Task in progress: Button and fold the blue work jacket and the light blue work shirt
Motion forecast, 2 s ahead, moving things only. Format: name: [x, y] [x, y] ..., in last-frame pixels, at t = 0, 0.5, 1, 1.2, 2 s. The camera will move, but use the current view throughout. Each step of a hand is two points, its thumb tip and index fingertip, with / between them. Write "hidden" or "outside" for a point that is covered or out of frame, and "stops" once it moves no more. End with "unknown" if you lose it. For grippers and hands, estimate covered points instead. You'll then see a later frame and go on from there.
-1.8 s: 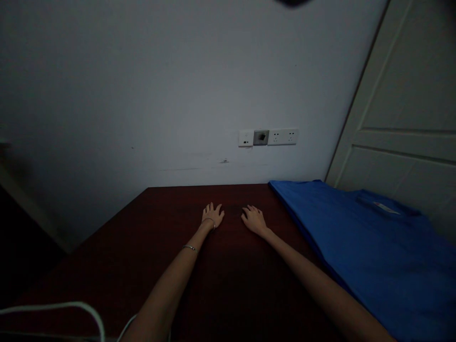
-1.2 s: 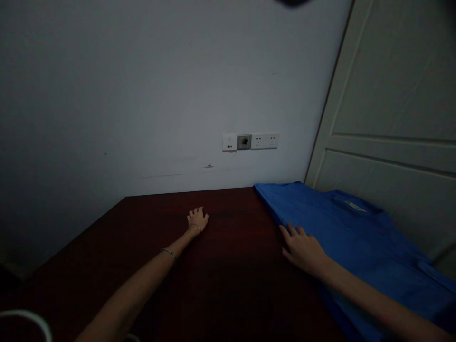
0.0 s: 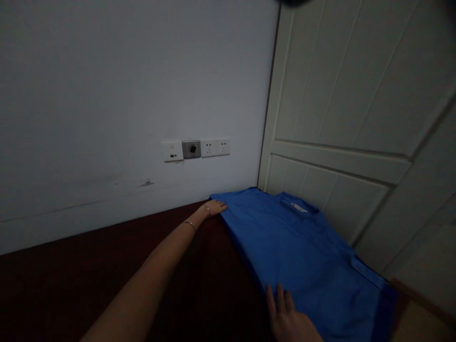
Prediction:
light blue work shirt: [299, 256] [257, 188] [234, 147] [214, 125] hidden
dark blue work jacket: [251, 271] [279, 235] [263, 223] [248, 221] outside
left hand: [220, 209]/[228, 209] [209, 174]/[214, 172] [161, 146]/[165, 145] [94, 133]/[104, 135] unknown
right hand: [285, 311]/[265, 291] [331, 226]/[316, 217] [300, 149]/[294, 162] unknown

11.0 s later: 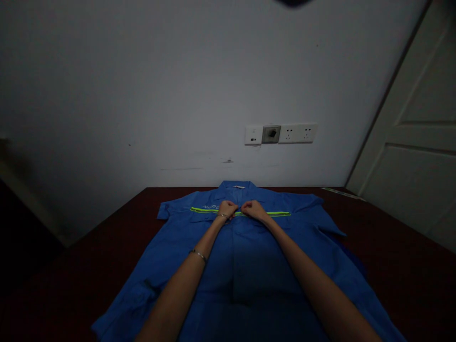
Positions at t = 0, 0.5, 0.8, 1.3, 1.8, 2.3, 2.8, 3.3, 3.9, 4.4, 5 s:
left hand: [237, 208]/[238, 209] [233, 209]/[234, 213] [233, 209]/[233, 212] [235, 207]/[233, 212] [237, 206]/[234, 210] [236, 202]/[237, 206] [236, 204]/[235, 208] [234, 204]/[233, 208] [236, 201]/[236, 205] [231, 207]/[237, 205] [240, 223]/[232, 230]

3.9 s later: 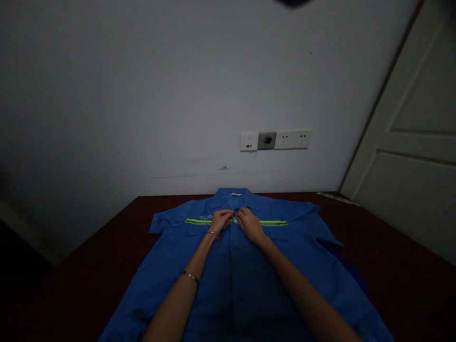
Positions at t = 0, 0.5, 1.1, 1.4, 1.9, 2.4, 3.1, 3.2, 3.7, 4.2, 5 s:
light blue work shirt: [232, 264] [232, 265] [233, 271] [233, 273] [233, 271] [232, 269] [232, 270] [232, 270] [233, 270] [233, 271] [233, 274]
left hand: [233, 211]/[233, 216] [228, 218]/[234, 215] [238, 237]/[229, 245] [235, 242]/[231, 248] [232, 242]/[230, 249] [235, 239]/[229, 245] [231, 241]/[229, 246] [228, 247]/[230, 248] [231, 245]/[235, 246] [233, 244]/[236, 248] [233, 257]/[233, 244]
right hand: [238, 217]/[236, 218] [234, 218]/[238, 220] [240, 218]/[241, 220] [242, 243]/[238, 243] [238, 251]/[237, 249] [238, 248]/[237, 246] [240, 245]/[236, 246] [240, 245]/[236, 246] [239, 245]/[238, 245] [239, 249]/[240, 252] [249, 256]/[250, 238]

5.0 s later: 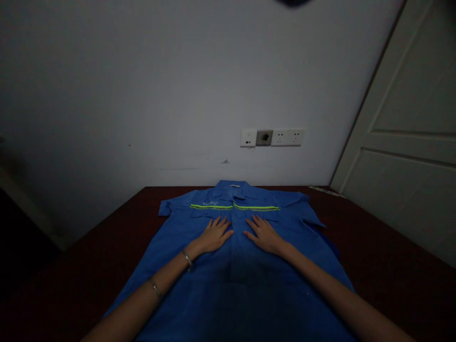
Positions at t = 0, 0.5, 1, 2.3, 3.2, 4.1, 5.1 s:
light blue work shirt: [232, 247] [232, 230] [232, 232] [234, 230] [234, 236] stops
left hand: [232, 232]/[232, 224] [233, 218]/[233, 211] [232, 218]/[232, 211] [236, 278]/[228, 288] [236, 236]/[233, 244] [186, 315]/[188, 307] [201, 214]/[203, 212]
right hand: [245, 232]/[246, 220] [245, 218]/[246, 208] [245, 218]/[245, 207] [243, 243]/[237, 237] [241, 241]/[237, 237] [319, 316]/[309, 307] [332, 329]/[317, 316]

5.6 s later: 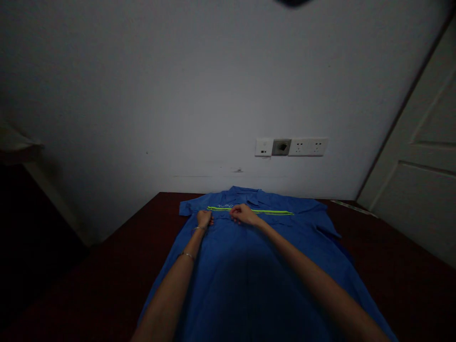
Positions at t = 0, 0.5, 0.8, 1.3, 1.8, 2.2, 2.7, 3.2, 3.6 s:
left hand: [211, 212]/[213, 216] [216, 215]/[216, 218] [231, 224]/[229, 231] [257, 247]/[252, 247] [258, 252]/[246, 251] [256, 254]/[246, 254] [256, 251]/[246, 250] [245, 258]/[250, 260] [250, 257]/[254, 258]
right hand: [234, 216]/[230, 216] [257, 255]/[252, 255] [265, 260]/[258, 260] [259, 266]/[257, 266] [259, 264]/[257, 265] [259, 262]/[257, 262] [259, 263]/[258, 264] [259, 259]/[256, 259] [258, 257]/[256, 259]

